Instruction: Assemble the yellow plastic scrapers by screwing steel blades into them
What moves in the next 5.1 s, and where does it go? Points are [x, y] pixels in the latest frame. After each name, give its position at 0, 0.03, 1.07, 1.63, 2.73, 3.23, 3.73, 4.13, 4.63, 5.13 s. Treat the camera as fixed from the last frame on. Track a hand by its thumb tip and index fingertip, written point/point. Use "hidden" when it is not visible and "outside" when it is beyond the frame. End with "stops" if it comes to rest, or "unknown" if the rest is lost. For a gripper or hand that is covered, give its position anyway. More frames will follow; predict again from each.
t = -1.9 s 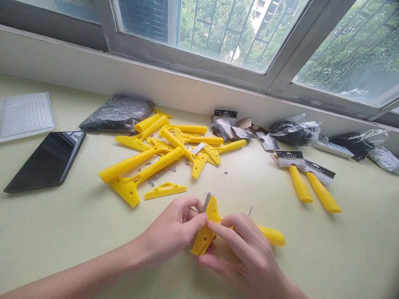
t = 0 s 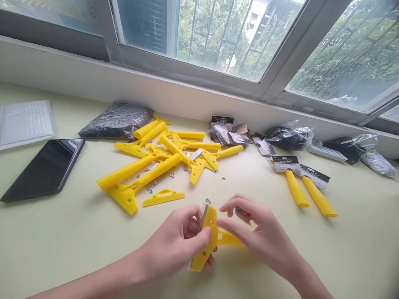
yellow plastic scraper with steel blade: [227, 238] [227, 238] [236, 263] [236, 266] [236, 269] [235, 267] [230, 244] [225, 234] stops
small screwdriver with clear and red handle: [243, 213] [248, 207] [233, 176] [231, 177] [261, 246] [263, 275] [269, 213] [260, 170] [243, 174] [239, 172]
left hand: [223, 229]/[213, 233] [222, 227]/[213, 233] [217, 291]/[222, 298] [217, 297]/[221, 298] [223, 295]/[221, 297] [217, 275]/[223, 278] [217, 247]/[217, 250] [218, 225]/[212, 230] stops
right hand: [221, 216]/[226, 217] [225, 208]/[229, 210] [217, 173]/[216, 179] [221, 177]/[223, 189] outside [240, 272]/[223, 256] [251, 208]/[244, 198] [256, 158]/[246, 165] [242, 168]/[242, 174] [238, 165]/[237, 173]

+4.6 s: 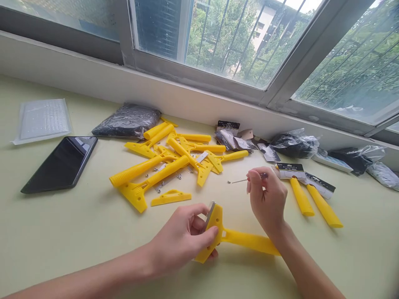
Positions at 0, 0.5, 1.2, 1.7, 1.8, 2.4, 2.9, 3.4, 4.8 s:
small screwdriver with clear and red handle: [249, 179] [246, 177] [259, 209] [253, 221] [255, 224] [231, 219] [244, 216] [243, 216] [242, 226]
small steel screw: [229, 182] [229, 182] [220, 211] [209, 212] [209, 212] [208, 213] [217, 217] [218, 220] hidden
left hand: [226, 228]/[218, 232] [225, 228]/[218, 231] [223, 225]/[217, 230] [223, 225]/[217, 227] [223, 224]/[216, 227] [223, 222]/[223, 225] [225, 226]/[220, 228] [226, 232]/[217, 232] [231, 238]/[226, 234]
right hand: [250, 172]/[249, 179] [245, 170]/[244, 177] [290, 202]/[264, 209] [273, 235]/[250, 224] [276, 238]/[254, 227] [218, 216]/[206, 211] [222, 219]/[221, 222] [219, 221]/[227, 231] [228, 225]/[225, 231]

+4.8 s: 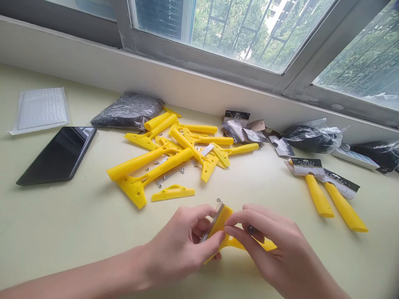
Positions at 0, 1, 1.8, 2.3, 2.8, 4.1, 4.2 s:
yellow plastic scraper with steel blade: [232, 242] [234, 243] [234, 232] stops
small screwdriver with clear and red handle: [252, 230] [249, 219] [275, 208] [275, 240] [269, 237] [261, 242] [261, 237]
left hand: [239, 244]/[232, 237] [235, 248]/[219, 245] [228, 221]/[223, 222] [227, 223]/[222, 223] [227, 223]/[223, 228] stops
right hand: [235, 227]/[231, 234] [226, 221]/[228, 230] [330, 198]/[275, 203] [341, 278]/[274, 239] [286, 249]/[258, 232] [281, 253]/[272, 240] [264, 242]/[284, 236]

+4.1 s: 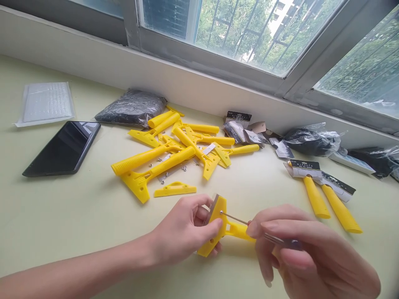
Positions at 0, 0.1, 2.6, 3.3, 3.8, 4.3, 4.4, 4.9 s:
small screwdriver with clear and red handle: [262, 233] [262, 229] [254, 237] [257, 236] [258, 235] [257, 233] [260, 234] [262, 237]
right hand: [281, 244]/[273, 231] [264, 235]/[284, 227] [280, 267]/[261, 244] unknown

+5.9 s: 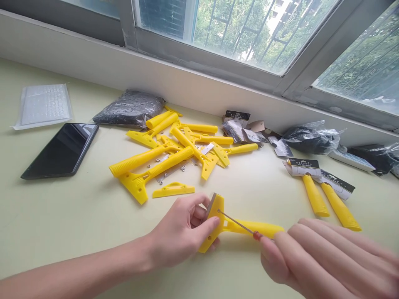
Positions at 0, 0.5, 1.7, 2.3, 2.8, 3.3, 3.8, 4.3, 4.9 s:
yellow plastic scraper with steel blade: [233, 226] [231, 221] [243, 248] [241, 257] [240, 257] [240, 257] [240, 258] [242, 257] [232, 214]
small screwdriver with clear and red handle: [259, 238] [263, 236] [249, 196] [251, 211] [245, 215] [243, 218] [250, 207] [250, 196] [312, 197]
small steel screw: [219, 211] [217, 208] [234, 247] [230, 275] [229, 276] [229, 277] [229, 280] [231, 279] [220, 196]
small steel screw: hidden hidden [221, 198] [216, 230] [214, 240] hidden hidden hidden hidden
small steel screw: hidden hidden [217, 196] [217, 196] [217, 196] [217, 196] [217, 196] [217, 196] [248, 197]
left hand: [226, 218]/[216, 222] [223, 213]/[213, 218] [211, 252]/[211, 251] [204, 238]/[207, 252] [205, 238]/[220, 244] [207, 239]/[215, 247] [205, 242]/[213, 253] [207, 244]/[217, 250] [212, 225]/[215, 229]
right hand: [255, 242]/[281, 261] [241, 227]/[289, 274] [249, 192]/[246, 200] [268, 194]/[255, 212] [253, 198]/[246, 217] [250, 200]/[245, 219] [263, 189]/[253, 205] [255, 192]/[249, 198] [343, 185]/[315, 194]

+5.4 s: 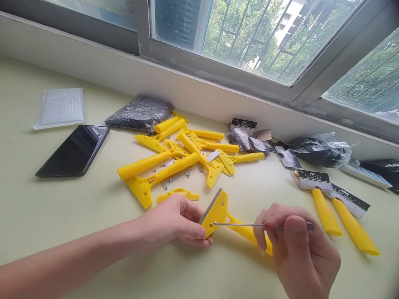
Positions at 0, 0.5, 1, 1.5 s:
small screwdriver with clear and red handle: [268, 226] [259, 227] [259, 231] [260, 235]
right hand: [292, 217]/[271, 228] [278, 217]/[261, 230] [281, 223]/[263, 234] [278, 232]/[261, 238]

